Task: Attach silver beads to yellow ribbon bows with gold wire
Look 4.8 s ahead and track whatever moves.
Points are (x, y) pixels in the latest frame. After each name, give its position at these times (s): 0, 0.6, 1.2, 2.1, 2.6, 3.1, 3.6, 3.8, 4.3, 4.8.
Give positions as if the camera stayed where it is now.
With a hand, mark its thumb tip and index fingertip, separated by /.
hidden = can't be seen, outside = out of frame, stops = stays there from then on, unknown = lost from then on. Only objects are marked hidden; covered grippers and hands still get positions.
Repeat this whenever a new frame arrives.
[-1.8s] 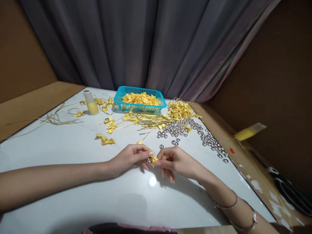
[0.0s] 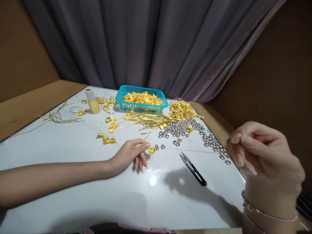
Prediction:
yellow ribbon bow: (151, 150) (149, 143) (148, 139) (148, 138) (149, 139) (152, 147) (153, 144) (153, 143) (153, 146) (152, 142)
silver heart bead: (157, 148) (148, 145) (143, 144) (144, 145) (144, 145) (152, 156) (147, 158) stops
needle with thin gold thread: (231, 135) (217, 181) (204, 128) (211, 115) (186, 129) (180, 132) (153, 149) (151, 148) (154, 149) (156, 149)
left hand: (152, 144)/(149, 151) (148, 138)/(148, 144) (147, 137)/(148, 139) (145, 137)/(146, 138) (147, 138)/(149, 139) (151, 142)/(152, 145) (151, 143)/(152, 145) (151, 144)/(152, 146) (151, 146)/(152, 152) (151, 142)/(148, 147)
right hand: (238, 136)/(236, 140) (249, 190)/(244, 194) (206, 129)/(211, 136) (211, 121)/(211, 123) (188, 131)/(189, 136) (180, 132)/(180, 139) (156, 152)/(152, 153) (155, 152)/(149, 154) (153, 155)/(149, 160) (156, 150)/(157, 159)

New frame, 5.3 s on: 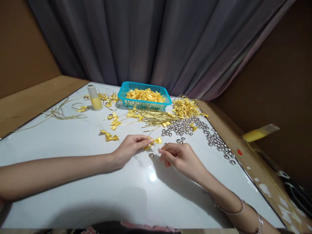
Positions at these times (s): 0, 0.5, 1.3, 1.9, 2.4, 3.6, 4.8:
yellow ribbon bow: (156, 140) (157, 141) (156, 142) (157, 144) (158, 143) (158, 145) (163, 159)
left hand: (154, 141)/(155, 143) (155, 140)/(154, 145) (155, 141)/(153, 145) (155, 143)/(153, 146) (156, 143)/(154, 148) (156, 144)/(155, 149) (157, 157)/(160, 161)
right hand: (159, 149)/(160, 161) (159, 148)/(159, 159) (159, 149)/(160, 162) (159, 150)/(162, 163) (161, 152)/(163, 161) (157, 152)/(159, 162) (156, 148)/(155, 136)

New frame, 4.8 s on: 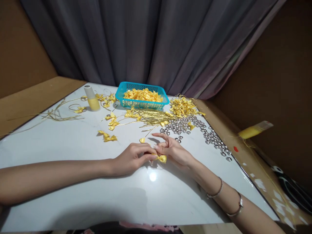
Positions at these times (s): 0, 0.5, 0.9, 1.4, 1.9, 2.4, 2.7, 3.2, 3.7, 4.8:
yellow ribbon bow: (161, 158) (163, 174) (161, 158) (158, 146) (155, 145) (155, 143) (155, 142) (153, 143) stops
silver heart bead: hidden (158, 183) (157, 163) (155, 150) (156, 148) (157, 147) (157, 146) (153, 147) (154, 149) hidden
needle with thin gold thread: hidden (172, 129) (193, 117) hidden hidden hidden hidden hidden hidden hidden
left hand: (155, 155)/(158, 160) (155, 171)/(162, 176) (155, 155)/(157, 163) (155, 145)/(155, 151) (154, 144)/(154, 150) (155, 142)/(155, 148) (154, 142)/(155, 147) (154, 141)/(153, 147) (154, 143)/(154, 149) (154, 140)/(156, 145)
right hand: (153, 147)/(153, 135) (172, 126)/(173, 121) (191, 117)/(196, 115) (165, 149)/(164, 150) (163, 152)/(155, 148) (162, 151)/(156, 148) (163, 148)/(158, 146) (162, 152)/(155, 148) (161, 150)/(155, 147) (161, 150)/(156, 144)

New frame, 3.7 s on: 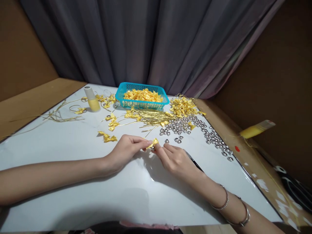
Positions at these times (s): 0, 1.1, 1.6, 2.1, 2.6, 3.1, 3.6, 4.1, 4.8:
left hand: (153, 143)/(153, 150) (153, 141)/(155, 145) (154, 142)/(157, 143) (154, 141)/(157, 143) (153, 141)/(156, 144) (153, 141)/(156, 145) (155, 142)/(159, 145) (153, 139)/(154, 144) (153, 146)/(156, 152)
right hand: (160, 150)/(155, 147) (160, 150)/(155, 145) (159, 145)/(159, 145) (158, 149)/(157, 150) (157, 148)/(157, 150) (157, 150)/(160, 152) (153, 155)/(150, 148) (158, 143)/(155, 156) (156, 151)/(159, 161)

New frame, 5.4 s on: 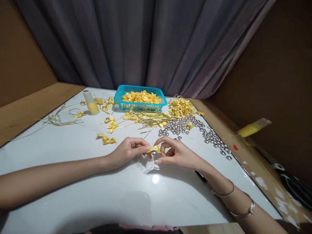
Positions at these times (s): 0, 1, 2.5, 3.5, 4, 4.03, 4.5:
silver heart bead: (153, 153) (150, 153) (154, 156) (153, 152) (152, 150) (152, 150) (151, 147)
left hand: (151, 148)/(151, 154) (152, 146)/(150, 154) (153, 150)/(151, 156) (154, 152)/(153, 154) (153, 149)/(150, 152) (153, 148)/(149, 151) (154, 156)/(158, 141)
right hand: (155, 163)/(155, 149) (157, 157)/(162, 163) (157, 161)/(160, 158) (153, 148)/(158, 157) (153, 146)/(159, 156) (153, 145)/(159, 155) (153, 141)/(156, 150)

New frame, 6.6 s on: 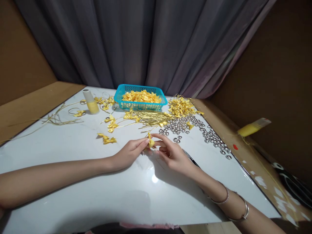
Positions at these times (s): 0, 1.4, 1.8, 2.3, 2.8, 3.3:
yellow ribbon bow: (151, 141) (149, 150) (152, 150) (155, 144) (155, 144) (156, 148)
needle with thin gold thread: hidden hidden hidden hidden (163, 157) (173, 132)
left hand: (150, 141)/(152, 151) (155, 152)/(155, 149) (153, 144)/(151, 153) (153, 146)/(154, 154) (153, 146)/(150, 155) (154, 148)/(153, 159)
right hand: (154, 151)/(150, 136) (155, 146)/(155, 144) (153, 146)/(153, 141) (154, 150)/(154, 140) (164, 159)/(169, 164) (176, 133)/(180, 143)

